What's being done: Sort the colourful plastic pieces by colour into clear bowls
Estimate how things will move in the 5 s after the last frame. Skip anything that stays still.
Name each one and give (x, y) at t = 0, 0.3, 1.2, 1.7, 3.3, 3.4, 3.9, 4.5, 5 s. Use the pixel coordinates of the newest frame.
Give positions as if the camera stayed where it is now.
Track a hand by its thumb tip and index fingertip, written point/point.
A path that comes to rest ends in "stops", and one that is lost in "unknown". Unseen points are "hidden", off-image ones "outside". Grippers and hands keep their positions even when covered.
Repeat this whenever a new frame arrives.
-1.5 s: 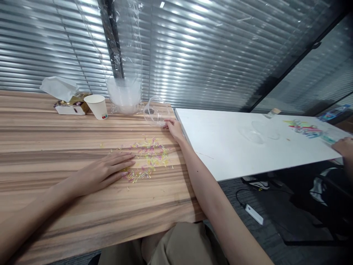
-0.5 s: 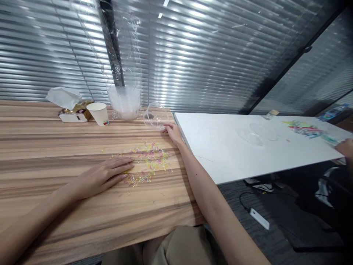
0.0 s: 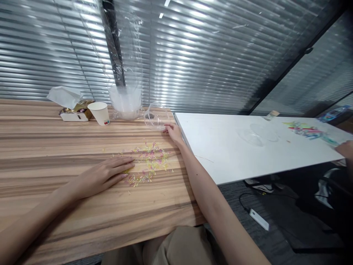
left hand: (125, 175)/(135, 165) (125, 176)/(135, 165) (125, 176)/(136, 164) (125, 175)/(136, 165) (129, 177)/(141, 163) (129, 178)/(141, 163) (129, 176)/(139, 159) (125, 171)/(135, 156) (125, 171)/(135, 156)
right hand: (167, 126)/(160, 131) (168, 126)/(161, 128) (169, 127)/(163, 126) (168, 126)/(160, 130) (174, 126)/(167, 134) (174, 124)/(165, 130) (170, 127)/(163, 136) (170, 124)/(163, 129) (172, 123)/(163, 132)

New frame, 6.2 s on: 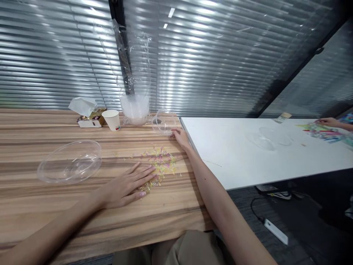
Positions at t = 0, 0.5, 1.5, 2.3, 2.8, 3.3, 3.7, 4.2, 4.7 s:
clear plastic bowl: (71, 162) (59, 160) (76, 129) (79, 130) stops
left hand: (144, 193)/(157, 174) (111, 157)/(100, 135) (93, 139)/(95, 133) (115, 172)/(121, 156) (110, 198)/(111, 173) (114, 193)/(118, 171) (129, 167)/(133, 153) (124, 177)/(131, 162) (96, 212)/(104, 184)
right hand: (179, 132)/(174, 141) (174, 132)/(168, 133) (174, 133)/(170, 131) (174, 133)/(170, 131) (174, 133)/(170, 131) (174, 133)/(170, 131) (174, 133)/(170, 131) (175, 132)/(171, 130) (180, 133)/(177, 132)

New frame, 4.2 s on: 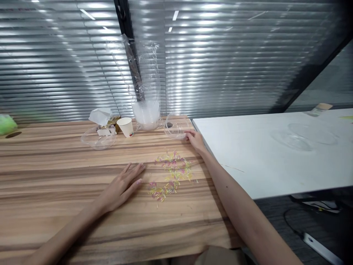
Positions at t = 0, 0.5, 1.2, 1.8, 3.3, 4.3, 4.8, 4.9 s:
clear plastic bowl: (179, 128) (182, 129) (181, 137) stops
left hand: (140, 183)/(146, 167) (117, 217)/(123, 190) (146, 210)/(151, 186) (147, 206)/(150, 181) (152, 206)/(158, 182) (146, 212)/(160, 195) (139, 210)/(154, 200) (138, 213)/(154, 204)
right hand: (188, 134)/(183, 133) (194, 135)/(189, 134) (179, 178)/(170, 174) (167, 216)/(157, 208) (166, 214)/(158, 203) (177, 214)/(168, 204) (175, 219)/(166, 209) (178, 219)/(169, 208)

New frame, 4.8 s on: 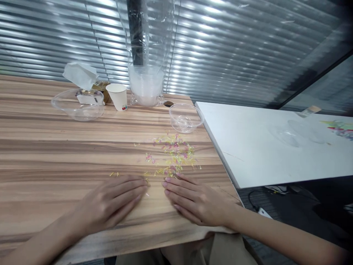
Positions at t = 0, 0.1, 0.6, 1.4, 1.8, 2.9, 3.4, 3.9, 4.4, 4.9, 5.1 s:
left hand: (135, 197)/(155, 187) (134, 201)/(156, 192) (145, 214)/(165, 192) (148, 215)/(162, 187) (152, 221)/(168, 193) (152, 201)/(153, 169) (153, 203)/(156, 173) (155, 185)/(157, 159) (160, 177)/(162, 154) (165, 168)/(167, 153) (165, 167)/(169, 158)
right hand: (176, 206)/(165, 195) (180, 206)/(168, 194) (173, 187)/(163, 174) (179, 193)/(168, 185) (171, 198)/(160, 186) (181, 181)/(171, 176) (172, 186)/(163, 171) (171, 190)/(160, 179) (181, 172)/(171, 161) (181, 167)/(171, 160) (183, 162)/(174, 155)

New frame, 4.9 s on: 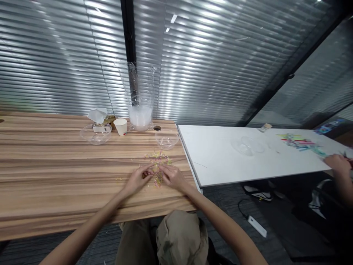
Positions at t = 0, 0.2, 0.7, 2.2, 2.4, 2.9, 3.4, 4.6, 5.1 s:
left hand: (153, 175)/(155, 164) (153, 174)/(156, 168) (142, 175)/(143, 178) (154, 191)/(157, 189) (155, 186)/(156, 186) (153, 183)/(153, 187) (152, 179)/(151, 183) (153, 175)/(154, 177) (154, 176)/(155, 179)
right hand: (163, 173)/(157, 169) (165, 170)/(159, 165) (167, 163)/(163, 160) (165, 189)/(160, 180) (161, 194)/(155, 184) (162, 189)/(158, 173) (162, 179)/(157, 172) (160, 173)/(158, 175) (166, 171)/(164, 173)

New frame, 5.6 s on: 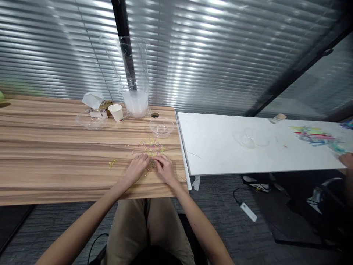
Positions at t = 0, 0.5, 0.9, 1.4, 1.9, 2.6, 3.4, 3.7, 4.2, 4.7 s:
left hand: (146, 162)/(150, 162) (131, 158)/(133, 160) (106, 165)/(108, 167) (110, 162)/(112, 164) (106, 162)/(107, 163) (106, 164)/(108, 164) (106, 163)/(108, 163) (106, 163)/(107, 160) (122, 168)/(120, 155) (117, 167)/(117, 156)
right hand: (156, 159)/(150, 159) (152, 167)/(148, 168) (154, 168)/(149, 167) (152, 169)/(149, 170) (151, 170)/(149, 172) (150, 173)/(150, 174) (151, 172)/(151, 173) (153, 166)/(153, 168) (154, 163)/(153, 166) (132, 167)/(132, 171)

